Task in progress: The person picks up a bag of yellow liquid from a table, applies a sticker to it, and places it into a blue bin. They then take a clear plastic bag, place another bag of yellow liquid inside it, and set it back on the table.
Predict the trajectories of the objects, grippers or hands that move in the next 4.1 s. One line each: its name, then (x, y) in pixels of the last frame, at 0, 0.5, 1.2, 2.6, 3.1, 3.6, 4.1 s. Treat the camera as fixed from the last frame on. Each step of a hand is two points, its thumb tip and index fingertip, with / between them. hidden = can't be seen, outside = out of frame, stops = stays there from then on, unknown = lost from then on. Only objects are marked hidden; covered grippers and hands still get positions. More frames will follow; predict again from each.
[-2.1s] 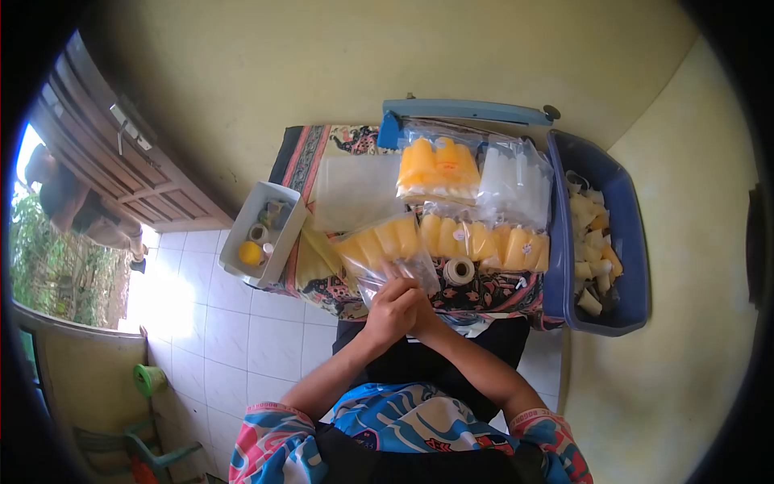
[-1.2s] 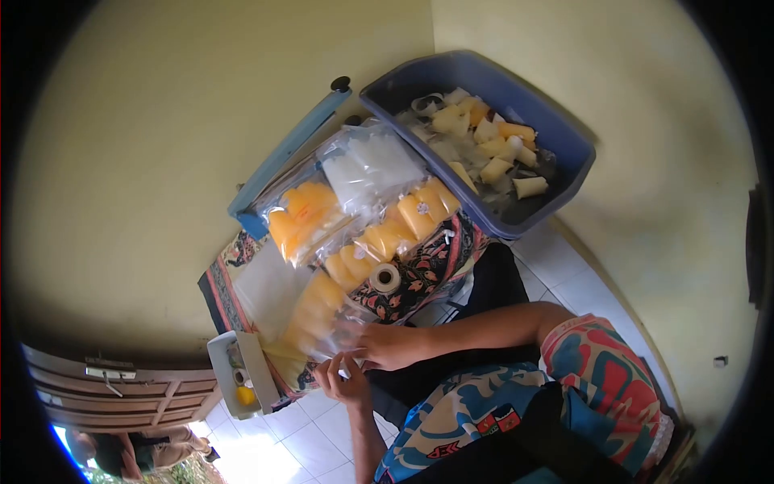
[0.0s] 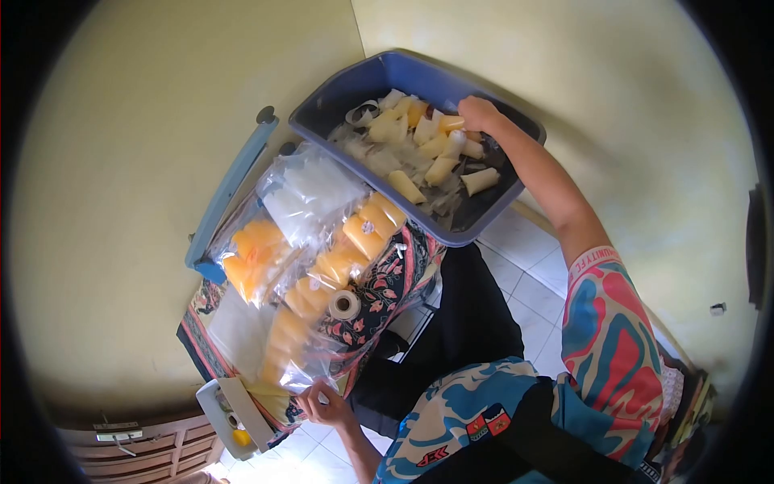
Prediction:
single yellow pouch: (455, 123) (463, 132) (396, 314) (401, 134) (426, 142) (403, 167) (403, 167)
left hand: (317, 383)/(319, 383) (321, 388)/(309, 384) (317, 385)/(308, 384) (320, 400)/(313, 398) (324, 403)/(321, 400) (321, 392)/(311, 390) (322, 406)/(319, 403)
right hand: (468, 122)/(467, 118) (464, 147)/(460, 131) (396, 326)/(389, 313) (411, 135)/(406, 124) (431, 131)/(425, 122) (339, 356)/(310, 335) (348, 344)/(326, 349)

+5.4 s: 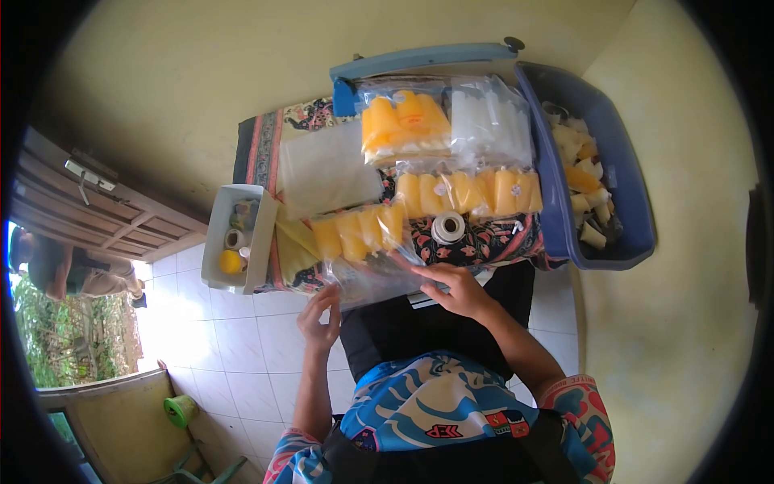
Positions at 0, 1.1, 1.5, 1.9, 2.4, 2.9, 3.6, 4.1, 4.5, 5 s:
left hand: (334, 302)/(334, 297) (343, 293)/(332, 278) (335, 291)/(328, 277) (328, 285)/(323, 281) (342, 287)/(329, 282) (344, 287)/(326, 280) (338, 275)/(337, 274) (331, 274)/(336, 272) (325, 280)/(336, 271) (327, 282)/(335, 274)
right hand: (427, 286)/(414, 268) (411, 267)/(421, 256) (409, 271)/(412, 252) (411, 262)/(418, 257) (396, 270)/(400, 254) (397, 259)/(399, 250) (404, 255)/(400, 248) (403, 258)/(397, 250) (409, 272)/(405, 269) (415, 286)/(411, 269)

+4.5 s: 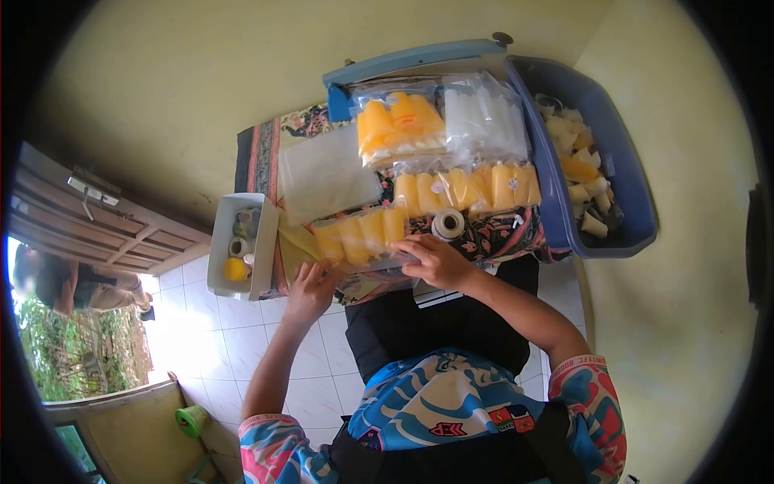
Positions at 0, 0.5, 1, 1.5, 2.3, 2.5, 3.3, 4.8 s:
clear plastic bag of yellow pouches: (362, 243) (361, 243) (360, 242) (362, 240) (362, 238) (362, 238) (355, 236) (342, 242)
left hand: (328, 283)/(339, 273) (330, 285)/(338, 276) (334, 274)/(331, 276) (339, 284)/(347, 276) (336, 272)/(336, 267) (333, 275)/(334, 267) (312, 255)/(312, 252) (302, 231)/(295, 217)
right hand: (411, 270)/(406, 268) (417, 284)/(412, 268) (409, 262)/(418, 260) (410, 267)/(407, 256) (412, 260)/(409, 254) (411, 262)/(409, 254) (400, 233)/(403, 233) (365, 200)/(369, 197)

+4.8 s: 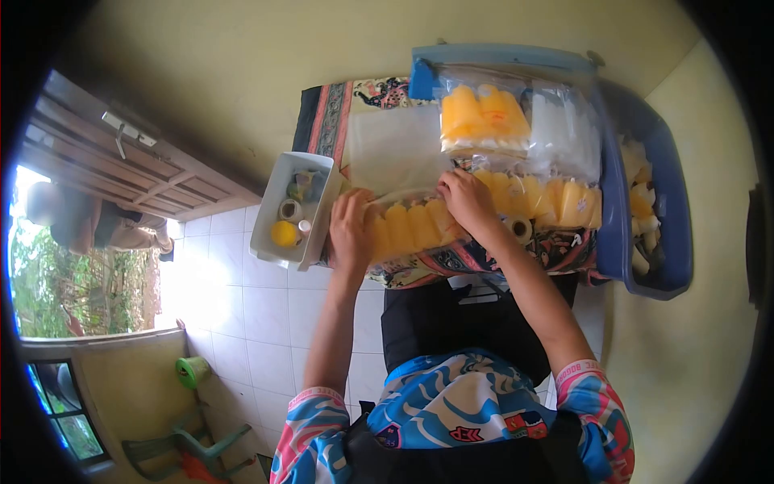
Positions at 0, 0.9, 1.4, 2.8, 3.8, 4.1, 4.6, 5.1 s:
clear plastic bag of yellow pouches: (410, 226) (407, 225) (414, 227) (418, 226) (430, 224) stops
left hand: (371, 207)/(368, 191) (393, 217)/(391, 198) (409, 215)/(411, 196) stops
right hand: (440, 187)/(444, 185) (418, 223)/(423, 194) (422, 223)/(423, 195) (420, 240)/(426, 205) (568, 251)/(570, 239) (529, 257)/(533, 232) (530, 253)/(529, 231) (532, 250)/(530, 224)

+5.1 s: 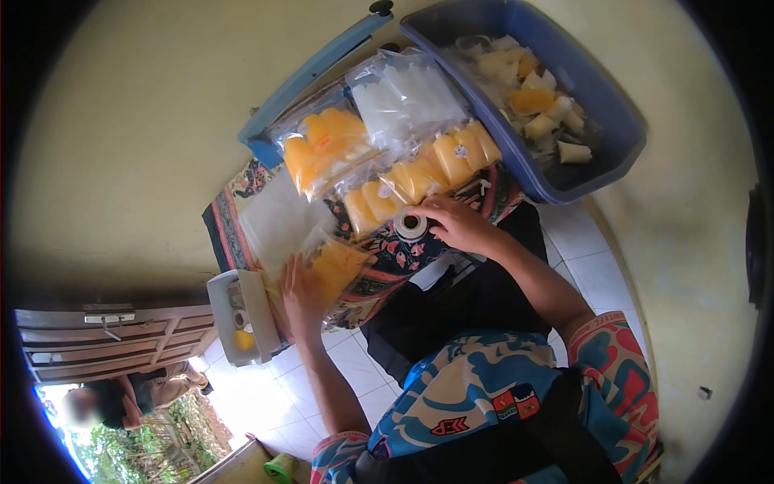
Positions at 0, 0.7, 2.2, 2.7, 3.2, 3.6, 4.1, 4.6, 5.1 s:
left hand: (311, 273)/(302, 256) (422, 249)/(410, 227) (414, 251)/(401, 232) (421, 252)/(402, 236) (414, 249)/(401, 236) stops
right hand: (434, 231)/(413, 213) (435, 240)/(418, 212) (422, 231)/(413, 215) (419, 234)/(412, 217) (420, 233)/(413, 216) (420, 231)/(415, 215) (422, 232)/(416, 214) (418, 234)/(416, 220) (418, 238)/(414, 227)

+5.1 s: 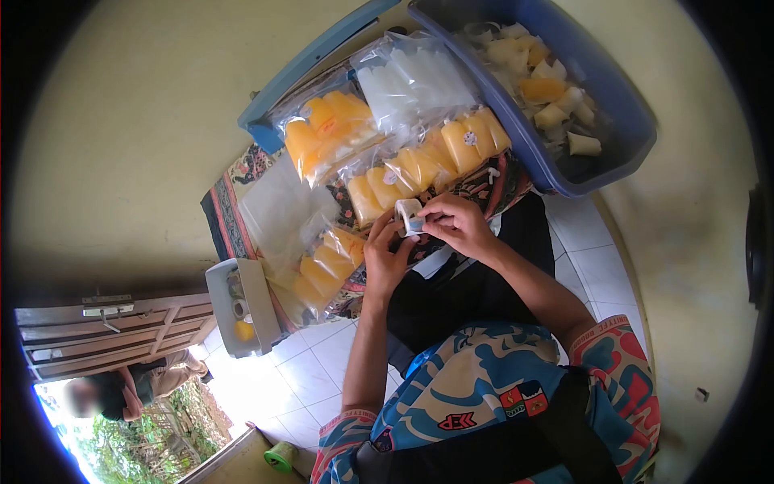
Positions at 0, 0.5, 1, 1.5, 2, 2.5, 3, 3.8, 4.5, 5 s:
left hand: (416, 237)/(406, 222) (414, 237)/(407, 222) (418, 238)/(409, 224) (414, 235)/(401, 225) (418, 236)/(408, 226) (418, 235)/(402, 228) (418, 237)/(403, 220) (421, 241)/(410, 224) (422, 244)/(418, 235) (421, 245)/(419, 236)
right hand: (425, 227)/(421, 215) (426, 230)/(425, 225) (427, 226)/(426, 223) (426, 220)/(429, 215) (430, 214)/(432, 211) (431, 206)/(432, 206) (426, 215)/(425, 211) (422, 234)/(422, 222) (428, 238)/(425, 232) (429, 238)/(427, 233)

